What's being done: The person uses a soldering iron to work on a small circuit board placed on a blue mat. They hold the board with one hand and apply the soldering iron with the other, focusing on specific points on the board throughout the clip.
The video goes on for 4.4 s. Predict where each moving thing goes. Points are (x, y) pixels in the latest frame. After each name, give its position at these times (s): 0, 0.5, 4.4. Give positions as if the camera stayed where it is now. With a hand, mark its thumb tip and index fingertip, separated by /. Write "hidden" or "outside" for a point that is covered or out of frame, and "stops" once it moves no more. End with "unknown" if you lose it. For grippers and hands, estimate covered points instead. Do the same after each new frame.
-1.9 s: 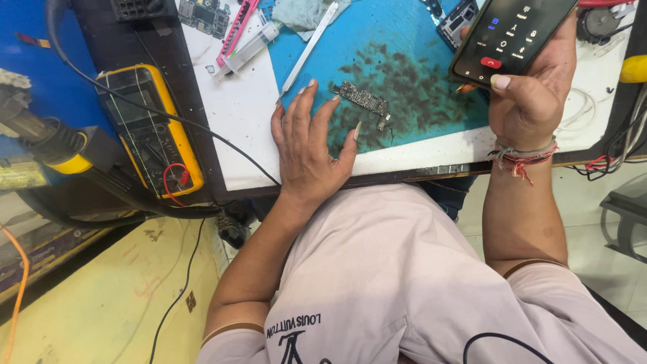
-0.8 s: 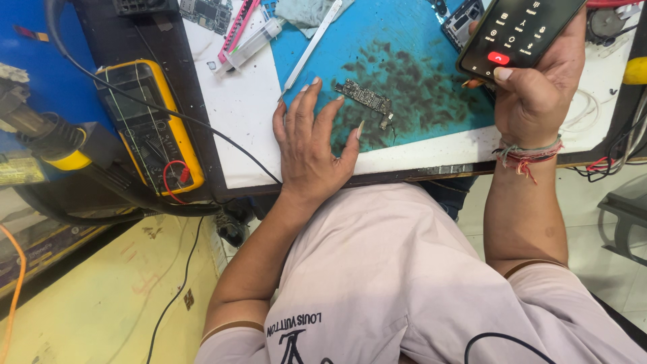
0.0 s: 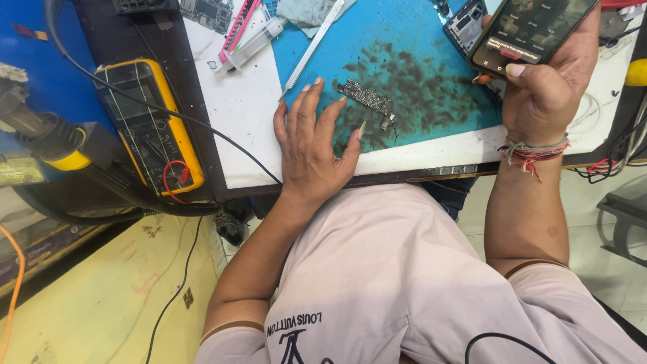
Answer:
black smartphone: (531, 28) (530, 29) (460, 31)
left hand: (358, 135)/(341, 102) (358, 136)/(341, 103) (301, 225)/(293, 210)
right hand: (519, 67)/outside (522, 66)/outside (308, 62)/(307, 45)

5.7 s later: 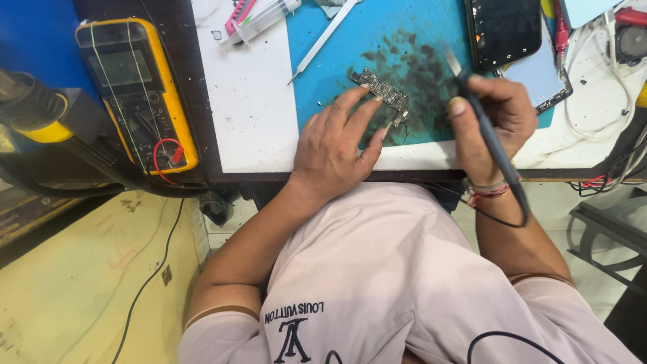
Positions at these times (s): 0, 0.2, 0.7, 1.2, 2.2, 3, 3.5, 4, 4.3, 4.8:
soldering iron: (487, 129) (464, 144) (456, 153) (458, 153) (478, 135) (458, 149) (458, 148) (498, 92) (511, 95) (477, 137)
right hand: (460, 101)/(477, 84) (429, 118)/(438, 108) (415, 121)/(426, 117) (420, 118)/(429, 112) (445, 105)/(458, 92) (414, 119)/(424, 114) (415, 116)/(424, 110) (450, 65)/(509, 3) (467, 62)/(521, 10) (444, 104)/(452, 79)

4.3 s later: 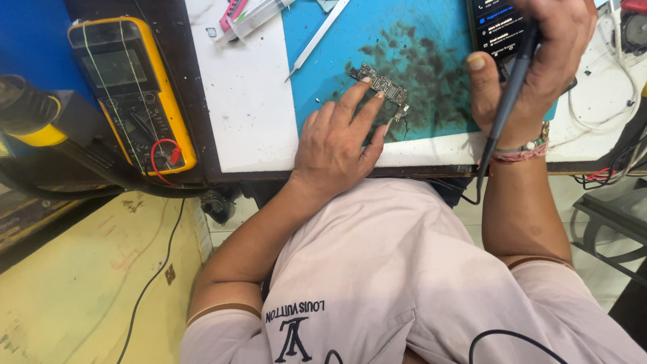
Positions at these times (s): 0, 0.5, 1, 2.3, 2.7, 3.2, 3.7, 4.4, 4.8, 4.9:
soldering iron: (512, 89) (477, 133) (465, 139) (461, 142) (468, 125) (444, 125) (418, 127) (411, 129) stops
small circuit board: (383, 86) (384, 86) (385, 85) (385, 83) (384, 88) (368, 74) (340, 69) stops
left hand: (381, 130)/(379, 94) (382, 130)/(380, 94) (384, 130)/(381, 94) (383, 129)/(382, 95) (362, 108)/(376, 56) (352, 101)/(350, 62) (328, 99)/(302, 57) (335, 101)/(325, 83) stops
right hand: (466, 55)/(521, 0) (443, 99)/(451, 74) (421, 107)/(434, 101) (416, 114)/(429, 109) (431, 92)/(442, 86) (409, 99)/(420, 88) (374, 99)/(383, 92) (370, 100)/(378, 96) stops

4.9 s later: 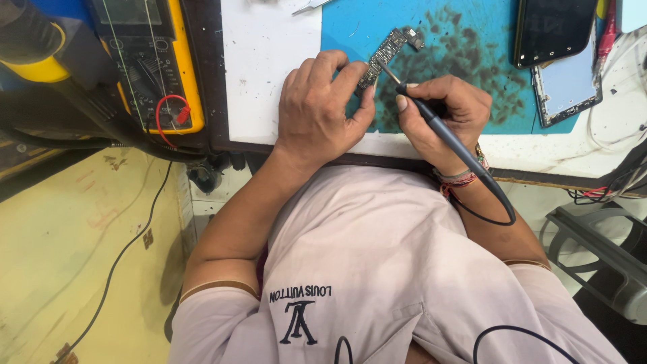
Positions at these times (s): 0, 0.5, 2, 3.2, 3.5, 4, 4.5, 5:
black smartphone: (553, 28) (531, 31) (630, 62) stops
soldering iron: (443, 131) (519, 110) (463, 135) (452, 136) stops
right hand: (403, 95)/(414, 92) (489, 54)/(534, 29) (432, 99)/(442, 70) (408, 94)/(418, 92) stops

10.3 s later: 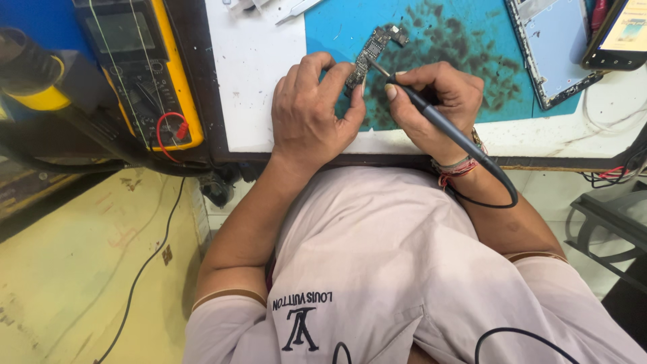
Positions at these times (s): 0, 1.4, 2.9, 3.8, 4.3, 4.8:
soldering iron: (440, 120) (444, 122) (449, 117) (449, 116) (459, 118) (433, 115)
left hand: (358, 91)/(349, 69) (358, 90)/(349, 66) (345, 82)/(355, 61) (344, 83)/(355, 60) (348, 81)/(348, 63) (357, 84)/(348, 47)
right hand: (391, 86)/(402, 81) (396, 84)/(405, 80) (400, 80)/(410, 76) (400, 79)/(410, 76) (414, 73)/(422, 62) (397, 74)/(403, 56)

